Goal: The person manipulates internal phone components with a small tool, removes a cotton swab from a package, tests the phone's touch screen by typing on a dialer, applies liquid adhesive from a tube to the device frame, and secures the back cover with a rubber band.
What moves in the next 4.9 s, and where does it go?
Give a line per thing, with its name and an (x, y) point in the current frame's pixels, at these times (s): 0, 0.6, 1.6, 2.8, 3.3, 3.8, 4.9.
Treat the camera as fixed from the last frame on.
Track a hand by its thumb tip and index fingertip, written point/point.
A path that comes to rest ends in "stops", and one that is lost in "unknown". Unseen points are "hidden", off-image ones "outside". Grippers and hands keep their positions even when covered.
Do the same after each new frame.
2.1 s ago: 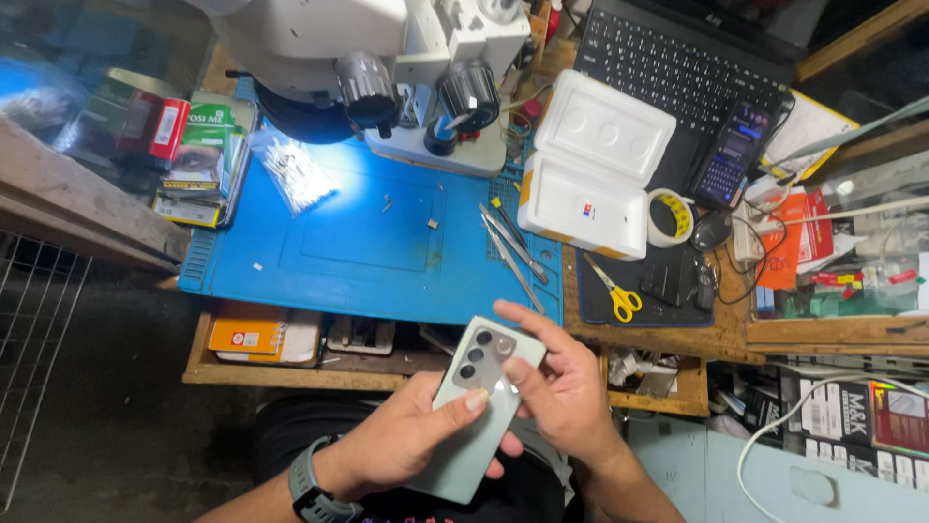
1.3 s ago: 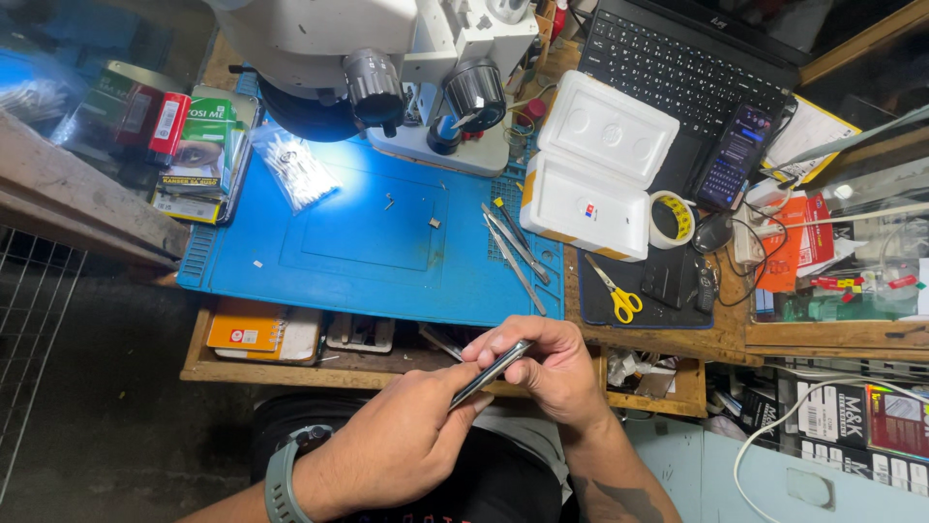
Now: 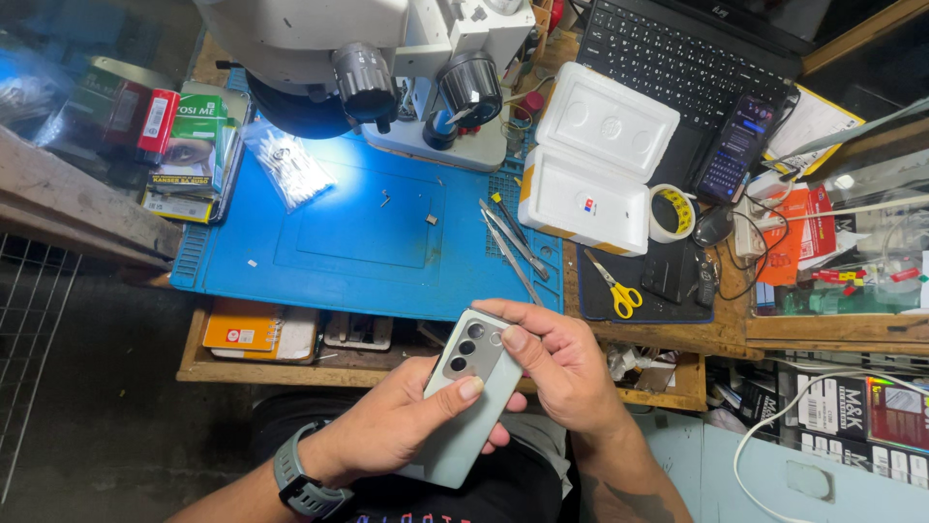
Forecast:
mint green smartphone: (464, 400) (436, 387) (380, 384) (370, 345) (397, 324) (427, 334) (485, 375)
orange rubber band: hidden hidden hidden (480, 249) (505, 244) (514, 308) (554, 383)
left hand: (474, 381)/(512, 386) (442, 370)/(479, 359) (385, 364)/(429, 353) (373, 327)/(412, 315) (405, 331)/(428, 301) (430, 351)/(456, 308) (481, 394)/(489, 387)
right hand: (511, 332)/(478, 309) (536, 116)/(532, 96) (506, 75)/(506, 87) (481, 247)/(482, 243) (513, 227)/(502, 219) (502, 331)/(501, 277) (566, 437)/(511, 314)

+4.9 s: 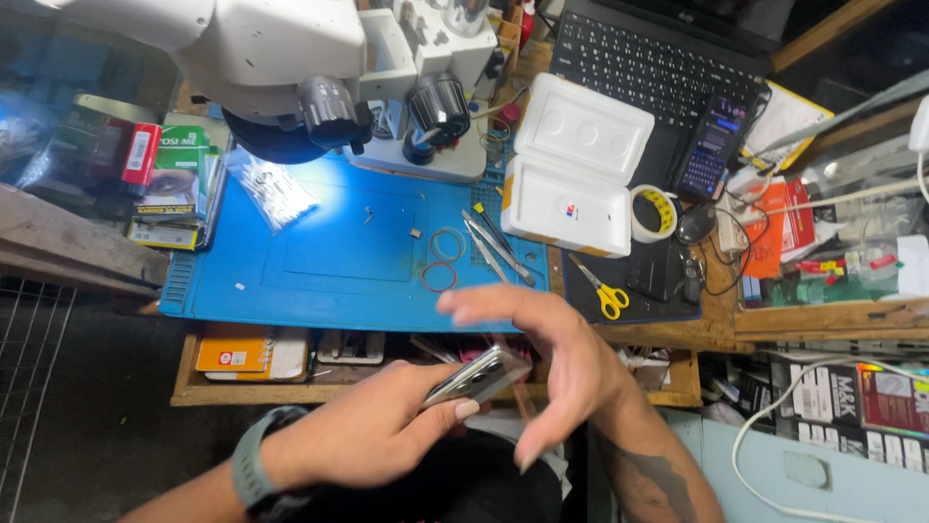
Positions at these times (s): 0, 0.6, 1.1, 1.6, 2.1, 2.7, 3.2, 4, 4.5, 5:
mint green smartphone: (464, 386) (453, 382) (450, 341) (492, 373) (464, 372) (459, 446) (457, 446) (425, 388) (401, 367) (418, 415)
orange rubber band: (523, 392) (490, 395) (480, 354) (493, 367) (482, 359) (507, 389) (508, 389) (439, 321) (411, 298) (449, 341)
left hand: (460, 406)/(470, 399) (453, 395)/(476, 371) (457, 351)/(470, 353) (471, 387)/(502, 324) (442, 401)/(476, 347) (482, 426)/(506, 443) (478, 424)/(502, 439) (440, 351)/(464, 374) (411, 334)/(442, 346) (430, 380)/(464, 393)
right hand: (536, 446)/(478, 326) (490, 446)/(466, 368) (524, 414)/(512, 416) (583, 363)/(551, 302) (571, 358)/(545, 325) (449, 299)/(481, 358) (445, 294)/(484, 351) (455, 343)/(461, 334) (509, 292)/(515, 283) (473, 357)/(473, 326)

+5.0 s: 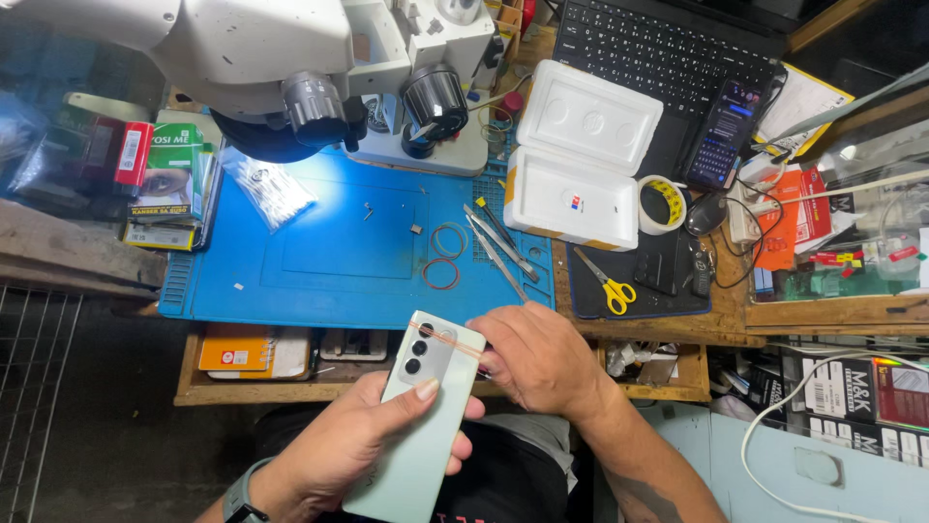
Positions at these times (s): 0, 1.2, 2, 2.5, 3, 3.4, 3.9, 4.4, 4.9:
mint green smartphone: (418, 418) (455, 454) (457, 456) (452, 453) (423, 385) (431, 384) (431, 381) (412, 376) (400, 365)
orange rubber band: (450, 341) (511, 392) (515, 397) (512, 391) (432, 301) (441, 302) (439, 297) (359, 421) (380, 436)
left hand: (430, 383)/(466, 395) (476, 445)/(502, 467) (479, 443)/(501, 474) (477, 436)/(499, 473) (428, 353)/(473, 358) (438, 355)/(482, 359) (433, 349)/(479, 357) (391, 386)/(379, 292) (411, 345)/(438, 344)
right hand: (475, 358)/(475, 325) (515, 288)/(477, 327) (445, 301)/(485, 362) (442, 299)/(483, 357) (499, 293)/(497, 278) (483, 317)/(487, 304) (479, 303)/(480, 293) (465, 330)/(442, 315) (447, 300)/(434, 282)

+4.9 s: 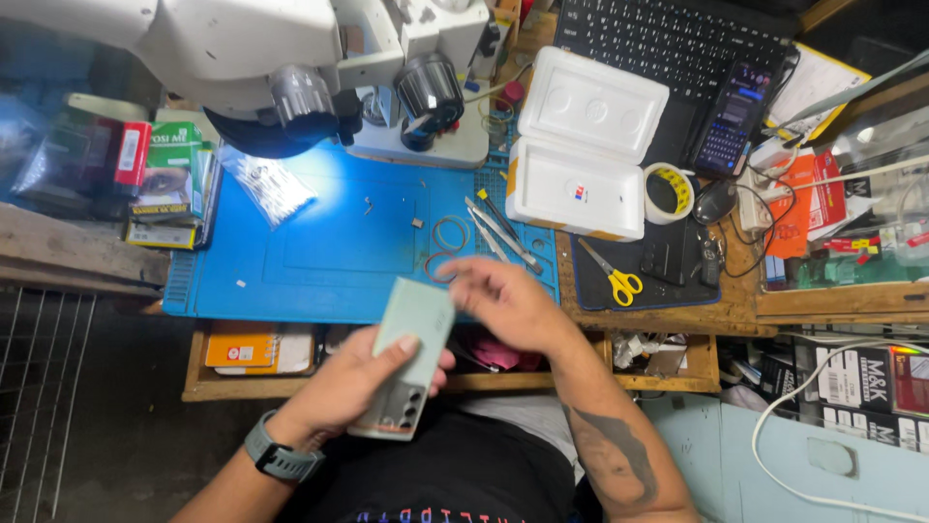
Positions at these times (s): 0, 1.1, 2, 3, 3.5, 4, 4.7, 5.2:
mint green smartphone: (402, 359) (363, 321) (414, 341) (461, 340) (484, 345) (471, 325) (487, 394) (461, 444)
orange rubber band: (382, 430) (373, 399) (384, 413) hidden hidden hidden hidden (392, 506)
orange rubber band: (441, 263) (490, 244) (494, 303) (512, 296) (523, 292) (503, 298) (513, 390) (516, 398)
left hand: (412, 339)/(440, 338) (351, 280)/(397, 264) (426, 312)/(459, 306) (465, 359)/(502, 340) (463, 358)/(497, 316) (481, 325)/(499, 296) (490, 413)/(504, 406) (491, 418)/(513, 431)
right hand: (448, 293)/(435, 275) (492, 238)/(497, 240) (492, 331)/(506, 293) (692, 301)/(600, 222) (591, 333)/(534, 250) (594, 313)/(599, 295) (566, 342)/(528, 337) (469, 291)/(489, 363)

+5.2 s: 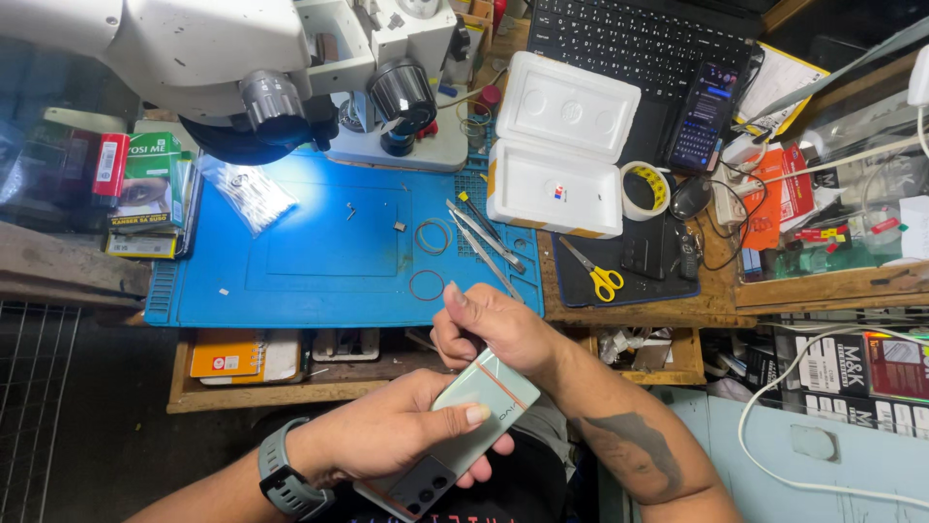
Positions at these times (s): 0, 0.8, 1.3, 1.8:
mint green smartphone: (450, 437) (449, 430) (447, 430) (411, 391)
orange rubber band: (383, 501) (389, 496) (388, 496) (391, 483)
orange rubber band: (501, 386) (505, 372) (502, 371) (433, 304)
left hand: (478, 410)/(501, 423) (481, 400)/(503, 422) (477, 398)/(501, 419) (417, 334)/(464, 339)
right hand: (452, 285)/(475, 356) (449, 270)/(482, 334) (448, 269)/(482, 331) (492, 301)/(468, 279)

